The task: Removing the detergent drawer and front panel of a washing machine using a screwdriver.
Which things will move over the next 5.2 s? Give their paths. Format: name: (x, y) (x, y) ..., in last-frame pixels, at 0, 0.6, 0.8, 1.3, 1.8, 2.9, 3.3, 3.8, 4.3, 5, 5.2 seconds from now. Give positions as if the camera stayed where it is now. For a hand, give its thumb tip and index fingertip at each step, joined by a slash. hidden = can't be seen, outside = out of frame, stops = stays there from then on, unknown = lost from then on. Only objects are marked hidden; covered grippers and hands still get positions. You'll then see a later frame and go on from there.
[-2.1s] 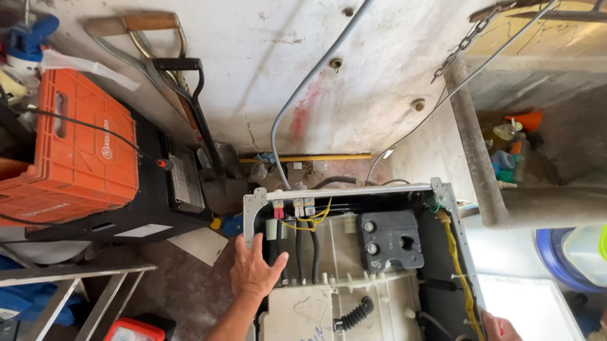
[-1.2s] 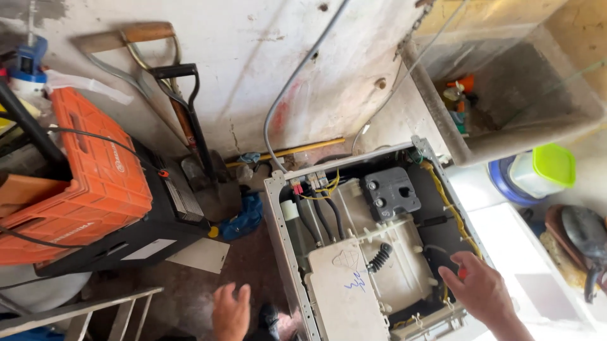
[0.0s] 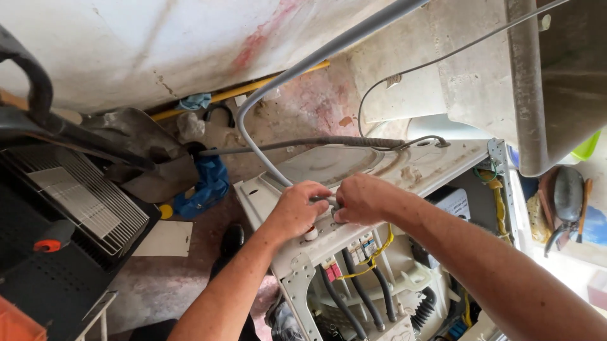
orange and black screwdriver: hidden (345, 192) (341, 196) hidden hidden hidden hidden outside outside outside outside
left hand: (326, 205)/(332, 196) (328, 202)/(335, 198) (328, 202)/(335, 198) (328, 202)/(334, 198) (329, 203)/(334, 197) (324, 203)/(331, 195) (281, 245)/(285, 250) outside outside outside outside
right hand: (336, 219)/(346, 218) (338, 211)/(341, 212) (336, 214)/(340, 215) (331, 216)/(345, 218) (333, 217)/(346, 217) (329, 216)/(341, 215) (333, 222)/(345, 220) (462, 340)/(457, 322) outside outside outside

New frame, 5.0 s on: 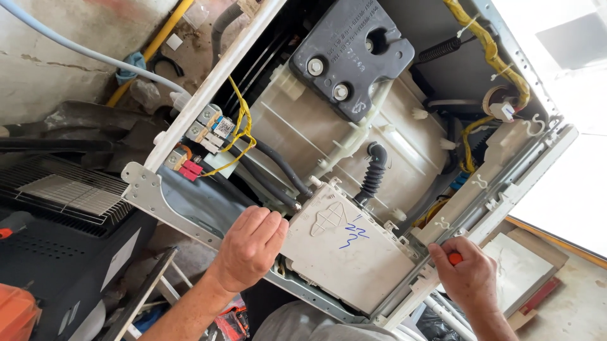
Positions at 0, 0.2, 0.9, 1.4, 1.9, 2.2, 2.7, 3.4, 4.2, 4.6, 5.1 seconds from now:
orange and black screwdriver: (454, 258) (454, 257) (456, 257) (498, 278) (449, 298) (429, 312) (437, 309) outside outside stops
white and blue detergent drawer: hidden hidden hidden hidden hidden (412, 300) (421, 302) (428, 312) stops
left hand: (277, 215)/(281, 224) (276, 214)/(280, 225) (286, 222)/(293, 225) (291, 226)/(295, 227) (289, 243)/(294, 228) (381, 297)/(382, 288) (403, 318)/(410, 308) (395, 322)/(402, 309) (400, 325)/(403, 308) stops
right hand: (433, 247)/(440, 255) (432, 245)/(440, 254) (438, 242)/(444, 252) (474, 258)/(477, 268) (440, 296)/(435, 278) (423, 312)/(417, 287) (433, 313)/(414, 290) (452, 327)/(432, 302) (461, 335)/(442, 318) stops

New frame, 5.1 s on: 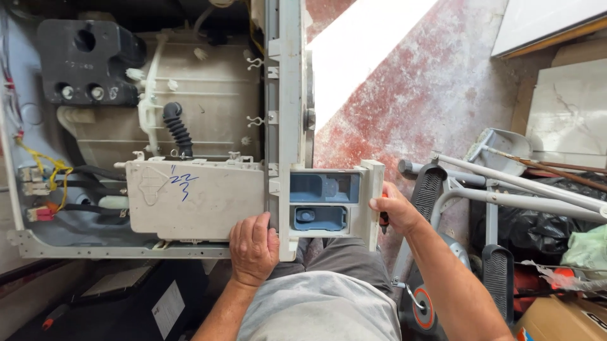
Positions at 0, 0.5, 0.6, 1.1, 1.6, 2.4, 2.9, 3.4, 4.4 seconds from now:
orange and black screwdriver: (384, 219) (387, 214) (386, 215) (386, 219) (401, 214) (402, 217) (405, 225) (403, 220) (402, 218)
left hand: (272, 229)/(269, 214) (273, 229)/(270, 214) (273, 228)/(269, 214) (290, 261)/(289, 264) (299, 225)/(307, 233) (311, 218)/(304, 214) (309, 209)/(311, 212) (313, 208)/(311, 211) (313, 215)/(312, 217)
right hand: (370, 205)/(361, 200) (370, 202)/(363, 198) (371, 202)/(362, 197) (370, 203)/(365, 201) (371, 206)/(364, 198) (367, 207)/(368, 204) (367, 212)/(371, 210) (367, 207)/(371, 204) (367, 208)/(369, 206)

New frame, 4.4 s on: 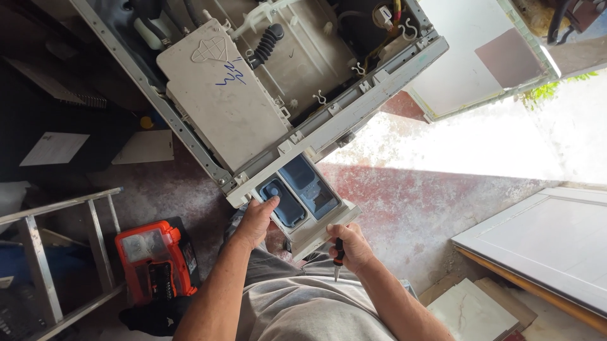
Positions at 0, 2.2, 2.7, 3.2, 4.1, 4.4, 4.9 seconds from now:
orange and black screwdriver: (339, 257) hidden hidden (328, 235) (338, 224) (339, 237) hidden
white and blue detergent drawer: (302, 203) (315, 194) (291, 206) (297, 199) (304, 197) (304, 201) (311, 208)
left hand: (274, 199)/(269, 201) (312, 161)/(297, 158) (281, 194)/(260, 183) (276, 197)/(252, 170) (286, 188)/(252, 173) (291, 200)/(255, 172) (299, 223)/(262, 191)

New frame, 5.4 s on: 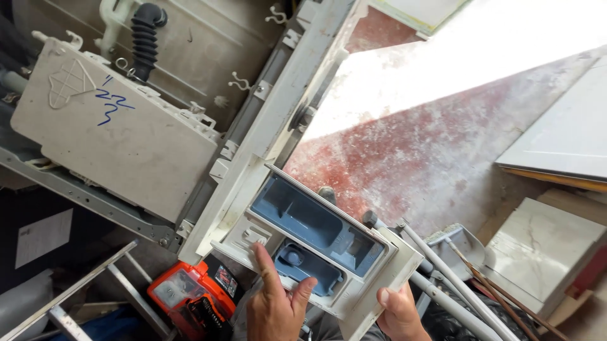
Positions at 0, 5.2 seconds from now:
white and blue detergent drawer: (313, 251) outside
left hand: (313, 279)/(255, 245) outside

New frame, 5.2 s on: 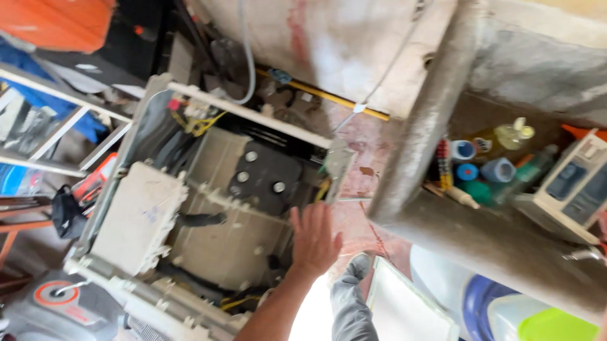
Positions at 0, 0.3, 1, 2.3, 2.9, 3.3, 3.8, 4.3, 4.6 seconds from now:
orange and black screwdriver: hidden (511, 322) outside outside outside (102, 334) (78, 340) (79, 325) (44, 299)
left hand: (341, 233)/(329, 208) (326, 256)/(314, 230) (59, 340)/(58, 331) (58, 222)/(62, 223) (61, 259)/(47, 259) (61, 254)/(50, 258) (52, 256)/(41, 258) (70, 258)/(62, 260) (61, 245)/(60, 249)

